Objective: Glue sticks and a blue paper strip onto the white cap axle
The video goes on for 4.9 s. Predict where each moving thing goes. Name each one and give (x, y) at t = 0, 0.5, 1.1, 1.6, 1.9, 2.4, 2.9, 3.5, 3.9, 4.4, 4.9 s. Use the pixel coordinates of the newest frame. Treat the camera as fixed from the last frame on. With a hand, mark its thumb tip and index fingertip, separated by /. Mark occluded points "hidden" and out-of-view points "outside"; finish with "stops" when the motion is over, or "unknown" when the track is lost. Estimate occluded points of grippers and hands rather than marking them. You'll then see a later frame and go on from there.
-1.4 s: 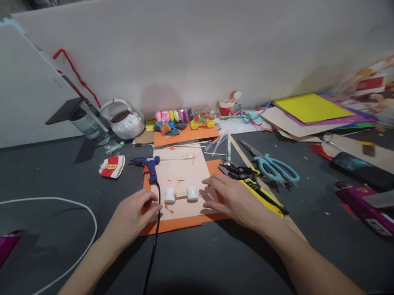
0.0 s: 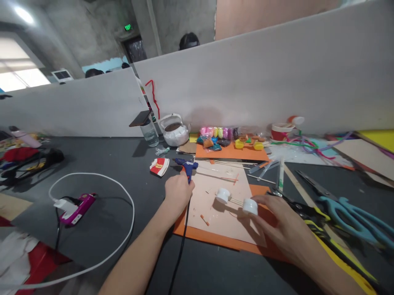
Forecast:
white cap axle: (236, 202) (233, 204) (232, 204) (224, 209) (240, 199) (246, 196) (262, 188) (267, 186) (271, 187) stops
blue hot glue gun: (188, 167) (171, 167) (169, 164) (157, 165) stops
small flat wooden stick offcuts: hidden hidden hidden hidden (210, 194) (210, 194) (210, 194) (212, 191) (219, 193) (226, 196) (233, 200)
short orange-wrapped stick: (204, 220) (204, 220) (204, 220) (204, 220) (204, 220) (205, 223) (181, 181) stops
left hand: (190, 180)/(183, 178) (174, 178)/(168, 178) (171, 174)/(165, 172) (163, 173)/(153, 173) (185, 218)/(185, 205) (206, 219)/(201, 223) (178, 181)/(177, 183) (210, 191)/(206, 192) (215, 191)/(220, 195) (231, 197)/(224, 196) (238, 202)/(231, 201)
right hand: (250, 210)/(250, 203) (246, 211)/(247, 205) (242, 212)/(245, 206) (240, 216)/(239, 210) (254, 210)/(256, 205) (262, 208)/(265, 201) (274, 203)/(278, 195) (280, 202)/(286, 193) (284, 203)/(288, 195) (287, 203)/(292, 194) (283, 203)/(290, 195)

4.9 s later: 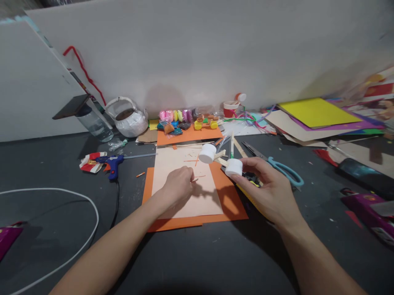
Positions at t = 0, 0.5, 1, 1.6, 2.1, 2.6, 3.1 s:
white cap axle: (221, 161) (215, 164) (188, 198) (165, 233) stops
small flat wooden stick offcuts: (195, 179) (166, 179) (156, 178) (154, 182) (136, 183) (138, 175) hidden
left hand: (199, 181)/(193, 181) (170, 174)/(171, 177) (159, 172)/(163, 168) (154, 172)/(160, 172) (140, 171)/(143, 173) (141, 165)/(141, 163) (168, 149)/(167, 147)
right hand: (230, 174)/(235, 165) (226, 176)/(228, 168) (201, 204)/(202, 196) (180, 216)/(175, 198) (175, 174)/(172, 182) (203, 155)/(201, 154) (199, 151)/(201, 146)

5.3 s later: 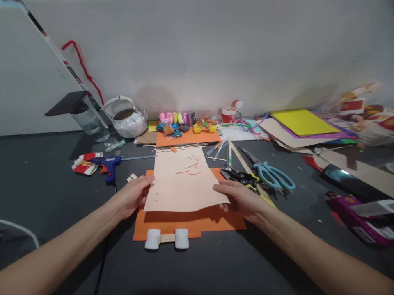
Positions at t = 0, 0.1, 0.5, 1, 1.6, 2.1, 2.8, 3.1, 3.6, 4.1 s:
peach paper sheet: (183, 180) (184, 180) (185, 183) (186, 189) (187, 192) (190, 200) stops
bunch of thin wooden skewers: (183, 147) (183, 147) (183, 147) (183, 147) (187, 151) (191, 152) (190, 153) (189, 153) (191, 153) (193, 151)
left hand: (158, 178)/(160, 180) (158, 174)/(159, 175) (166, 168)/(166, 168) (159, 173)/(157, 174) (181, 156)/(179, 151) (185, 155)/(183, 149) unknown

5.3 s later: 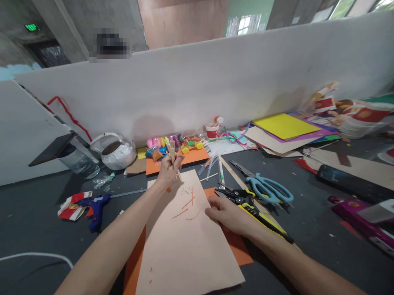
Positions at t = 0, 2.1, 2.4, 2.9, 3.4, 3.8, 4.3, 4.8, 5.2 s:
peach paper sheet: (182, 232) (191, 239) (180, 233) (179, 225) stops
bunch of thin wooden skewers: (174, 161) (216, 169) stops
left hand: (183, 155)/(182, 153) (222, 150)/(219, 151) (196, 156)/(194, 156) (148, 181)/(147, 177) (146, 192)/(145, 187) (145, 186)/(144, 181) (154, 181)/(153, 178) (161, 184)/(159, 183) (164, 182)/(162, 182)
right hand: (207, 211)/(215, 211) (211, 214)/(218, 214) (209, 211)/(213, 213) (207, 207)/(209, 211) (209, 208)/(213, 212) (209, 209)/(214, 212) (209, 210)/(213, 214) (208, 207)/(213, 214) (204, 200)/(202, 198)

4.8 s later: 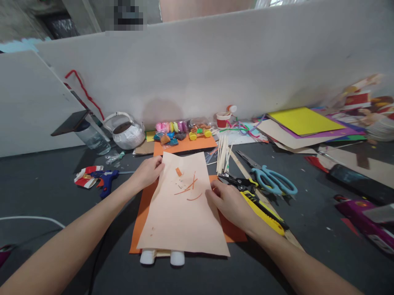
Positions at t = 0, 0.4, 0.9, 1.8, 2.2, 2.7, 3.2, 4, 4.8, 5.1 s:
peach paper sheet: (185, 204) (185, 203) (184, 204) (182, 201) (185, 199) (181, 202) (190, 210) (189, 207) (178, 201) (179, 184)
left hand: (168, 165)/(166, 164) (171, 164)/(169, 164) (170, 166)/(169, 165) (160, 170)/(161, 171) (162, 183)/(159, 179) (161, 183)/(160, 187) (167, 180)/(162, 180) (163, 180)/(164, 181) (158, 182)/(159, 184) (158, 183)/(159, 186)
right hand: (211, 190)/(215, 196) (208, 183)/(206, 182) (205, 186)/(201, 186) (213, 179)/(213, 181) (215, 176)/(215, 179) (211, 181)/(207, 174) (209, 188)/(202, 188) (215, 184)/(205, 182) (209, 194)/(210, 203) (209, 187)/(212, 197)

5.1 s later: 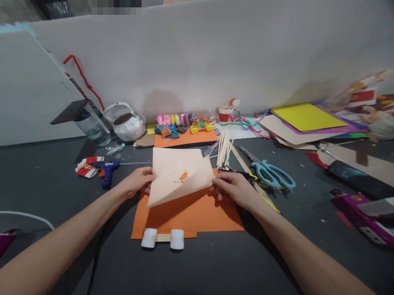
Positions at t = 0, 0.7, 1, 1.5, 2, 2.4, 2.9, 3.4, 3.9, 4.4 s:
peach paper sheet: (180, 175) (184, 161) (182, 171) (181, 183) (184, 182) (187, 185) stops
left hand: (159, 175)/(159, 177) (159, 179)/(163, 174) (163, 170)/(161, 173) (163, 173)/(160, 173) (164, 163)/(161, 164) (164, 165)/(162, 165) (163, 164)/(161, 164) (162, 155)/(159, 149) (179, 144)/(179, 137) unknown
right hand: (210, 178)/(212, 189) (216, 170)/(217, 174) (212, 179)/(213, 184) (211, 179)/(212, 184) (212, 173)/(207, 173) (218, 175)/(208, 174) (216, 174)/(208, 174) (216, 175)/(209, 176) (215, 178)/(210, 180) (214, 178)/(209, 180)

